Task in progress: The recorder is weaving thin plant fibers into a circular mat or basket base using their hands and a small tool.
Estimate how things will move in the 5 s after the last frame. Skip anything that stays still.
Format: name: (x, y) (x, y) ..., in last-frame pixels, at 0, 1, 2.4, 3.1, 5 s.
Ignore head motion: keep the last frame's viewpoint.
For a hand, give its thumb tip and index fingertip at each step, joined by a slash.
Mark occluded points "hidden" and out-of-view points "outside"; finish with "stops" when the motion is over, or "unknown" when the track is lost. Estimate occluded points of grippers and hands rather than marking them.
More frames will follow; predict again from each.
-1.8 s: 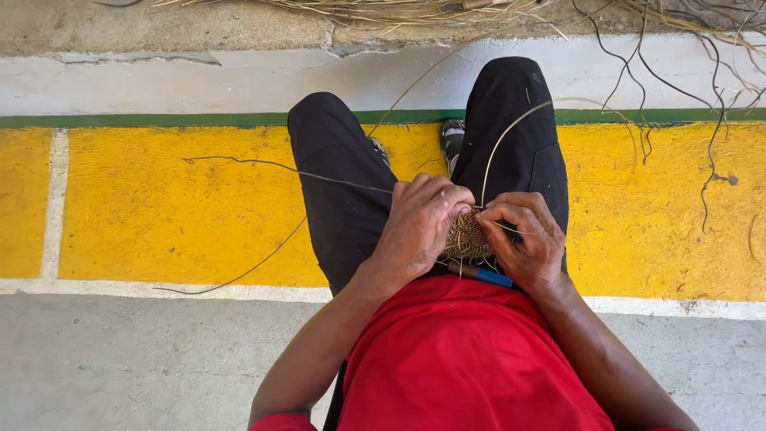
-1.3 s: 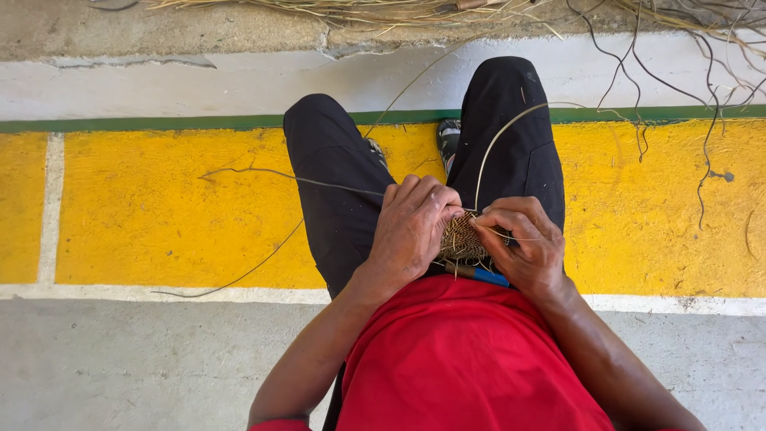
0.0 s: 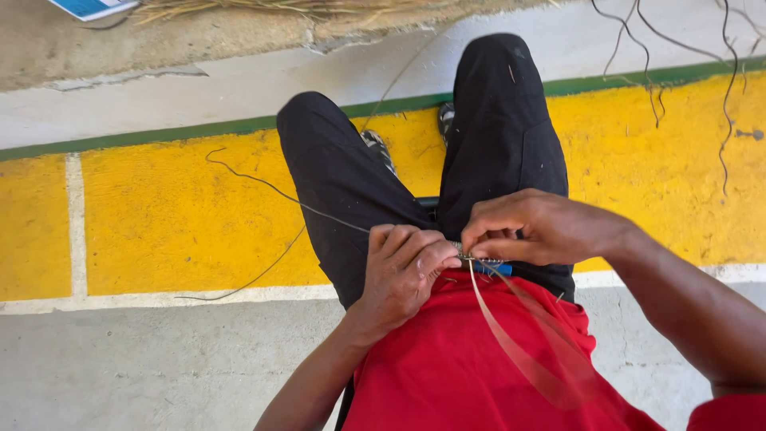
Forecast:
round woven fiber mat: (464, 254) (435, 248) (448, 237) (464, 229) (458, 217)
pale weaving fiber strand: (527, 365) (500, 362) (546, 219) (506, 211) hidden
left hand: (460, 261)/(454, 247) (460, 274)/(414, 265) (432, 229)/(439, 221) (458, 213)/(455, 204) (451, 187)/(460, 181)
right hand: (476, 252)/(467, 245) (478, 281)/(469, 257) (474, 240)/(467, 226) (488, 181)/(491, 205) unknown

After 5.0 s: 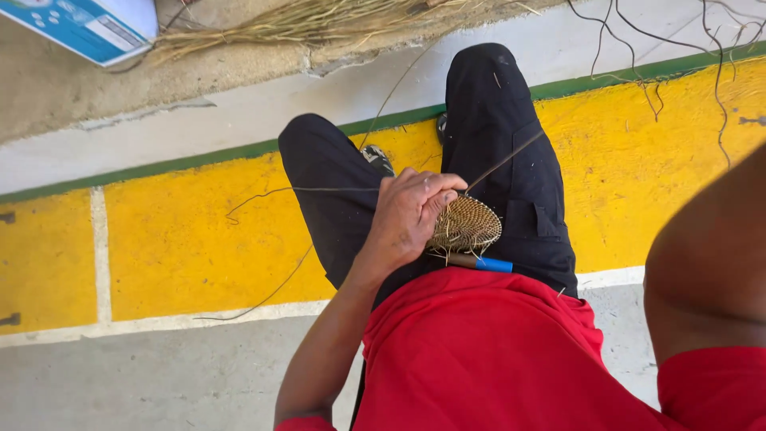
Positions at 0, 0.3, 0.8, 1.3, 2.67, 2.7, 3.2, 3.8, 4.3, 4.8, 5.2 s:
round woven fiber mat: (462, 224) (462, 228) (455, 228) (453, 237) (469, 240) (469, 242) (481, 235) (465, 231) (457, 228) (458, 234) (457, 236)
pale weaving fiber strand: hidden (473, 88) (498, 97) (492, 133) (529, 204) (538, 200) (482, 114) (486, 108) (495, 115) (503, 129) (525, 111)
left hand: (454, 196)/(462, 190) (455, 199)/(462, 184) (448, 195)/(446, 191) (445, 213)/(445, 208) (453, 221)/(456, 219) (453, 219)/(457, 216) (467, 217)/(470, 212) (455, 205)/(465, 189) (450, 202)/(458, 182) (454, 208)/(459, 184) (452, 208)/(454, 187)

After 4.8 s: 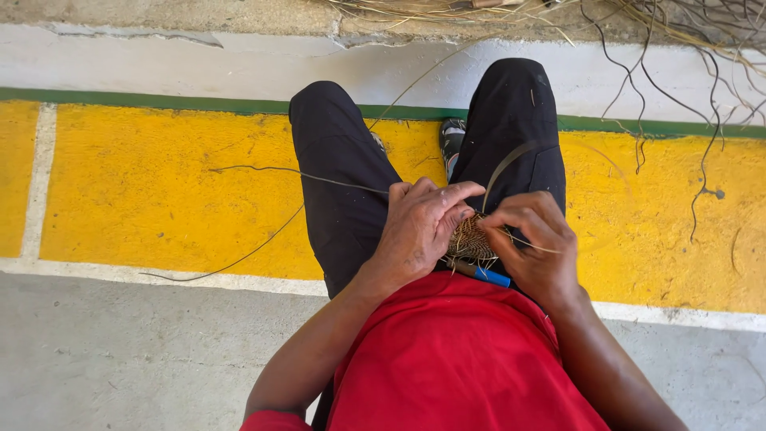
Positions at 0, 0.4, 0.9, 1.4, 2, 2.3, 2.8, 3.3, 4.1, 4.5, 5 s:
round woven fiber mat: (468, 239) (466, 241) (465, 244) (474, 248) (477, 240) (478, 237) (483, 246) (469, 232) (463, 234) (462, 240) (473, 249)
pale weaving fiber strand: (539, 144) (564, 131) (574, 179) (557, 324) (541, 223) (480, 161) (518, 128) (526, 129) (539, 131) (561, 156) (525, 322)
left hand: (470, 212)/(480, 189) (469, 212)/(476, 191) (463, 225)/(465, 224) (469, 229)/(474, 227) (469, 214)/(479, 210) (467, 209)/(473, 206) (468, 219)/(480, 216) (466, 196)/(480, 189) (469, 197)/(481, 189) (464, 211)/(480, 194) (460, 230)/(461, 223)
right hand: (484, 227)/(488, 220) (477, 227)/(486, 220) (486, 240)/(491, 234) (489, 234)/(485, 223) (500, 186)/(491, 190) (496, 105)/(488, 116) outside unknown

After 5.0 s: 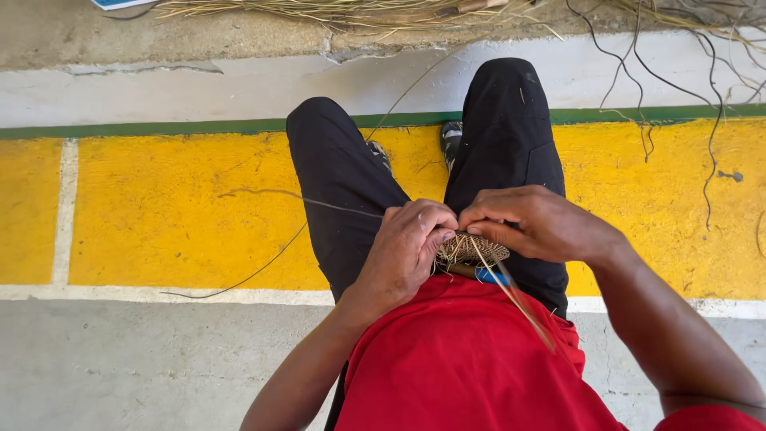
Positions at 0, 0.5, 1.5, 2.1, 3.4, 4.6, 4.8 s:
round woven fiber mat: (469, 248) (472, 243) (460, 232) (461, 200) (465, 209) (465, 214) (459, 205)
blue-handled awl: (481, 274) (481, 274) (481, 274) (490, 246) (491, 247) (494, 253) (506, 258)
pale weaving fiber strand: (527, 317) (474, 176) (469, 113) (503, 145) (495, 166) (517, 167) (496, 167)
left hand: (454, 231)/(455, 223) (459, 221)/(461, 217) (451, 205)/(455, 195) (456, 195)/(449, 179) (461, 217)/(452, 203) (463, 225)/(450, 211) (457, 213)/(439, 192)
right hand: (477, 225)/(467, 215) (510, 131)/(497, 118) (618, 43)/(628, 5) (480, 262)/(470, 227) (484, 249)/(472, 216) (490, 247)/(469, 224) (495, 267)/(478, 231)

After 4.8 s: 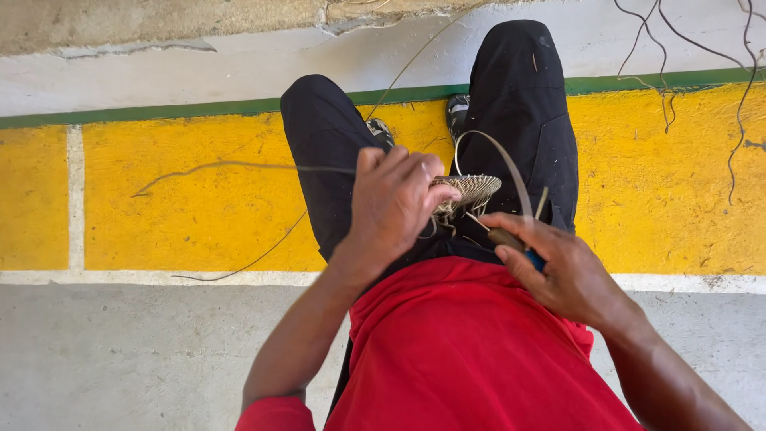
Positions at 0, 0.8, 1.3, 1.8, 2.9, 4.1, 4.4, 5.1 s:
round woven fiber mat: (461, 190) (473, 215) (469, 205) (466, 207) (476, 210) (465, 232) (477, 220) (483, 221)
blue-handled awl: (511, 244) (506, 260) stops
pale weaving fiber strand: (500, 150) (569, 143) (577, 151) (548, 131) (586, 164) (483, 351) (501, 159) (526, 187)
left hand: (459, 199)/(440, 178) (466, 204)/(470, 193) (450, 187)/(475, 175) (453, 190)/(476, 173) (460, 197)/(485, 176) (457, 232)/(458, 220) (460, 207)/(466, 200) (473, 199)/(478, 197)
right hand: (499, 254)/(482, 216) (491, 163)/(491, 160) (648, 118)/(650, 132) (491, 202)/(500, 193) (488, 201)/(492, 194) (472, 224)/(470, 212) (542, 85)/(537, 94) (505, 161)/(501, 166)

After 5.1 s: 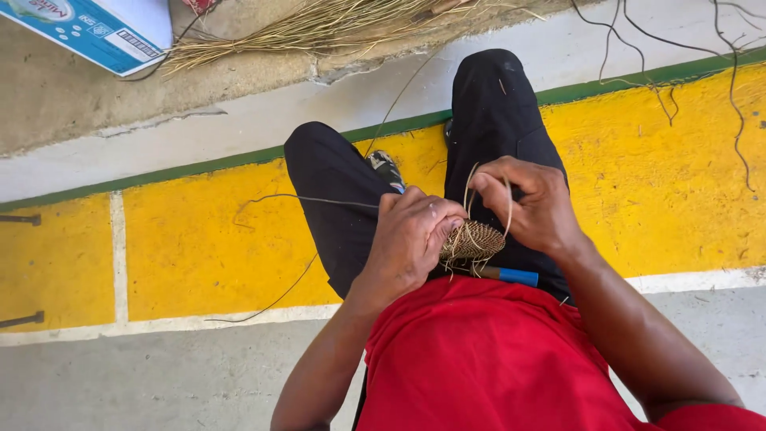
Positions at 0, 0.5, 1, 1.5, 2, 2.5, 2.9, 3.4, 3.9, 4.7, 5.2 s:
round woven fiber mat: (469, 241) (471, 240) (477, 236) (494, 242) (479, 237) (473, 236) (474, 236) (468, 247) (467, 247) (469, 239) (470, 241)
pale weaving fiber strand: (509, 204) (505, 238) (475, 164) (492, 164) (520, 177) (513, 148) (536, 144) (542, 227) (506, 302) (479, 191) (510, 156)
left hand: (457, 221)/(463, 218) (454, 225)/(471, 214) (462, 217)/(478, 207) (481, 225)/(501, 217) (471, 219)/(476, 205) (477, 228)/(475, 207) (477, 231)/(477, 205) (448, 240)/(459, 221) (453, 231)/(454, 226) (457, 212)/(462, 210) (454, 212)/(473, 204)
right hand: (485, 181)/(483, 186) (496, 194)/(488, 203) (488, 104)/(479, 112) (497, 19)/(478, 36) (665, 91)/(659, 97) (493, 231)/(499, 220) (486, 227)/(489, 218) (483, 213)/(472, 204) (476, 231)/(463, 220) (478, 93)/(472, 110) (534, 79)/(529, 76)

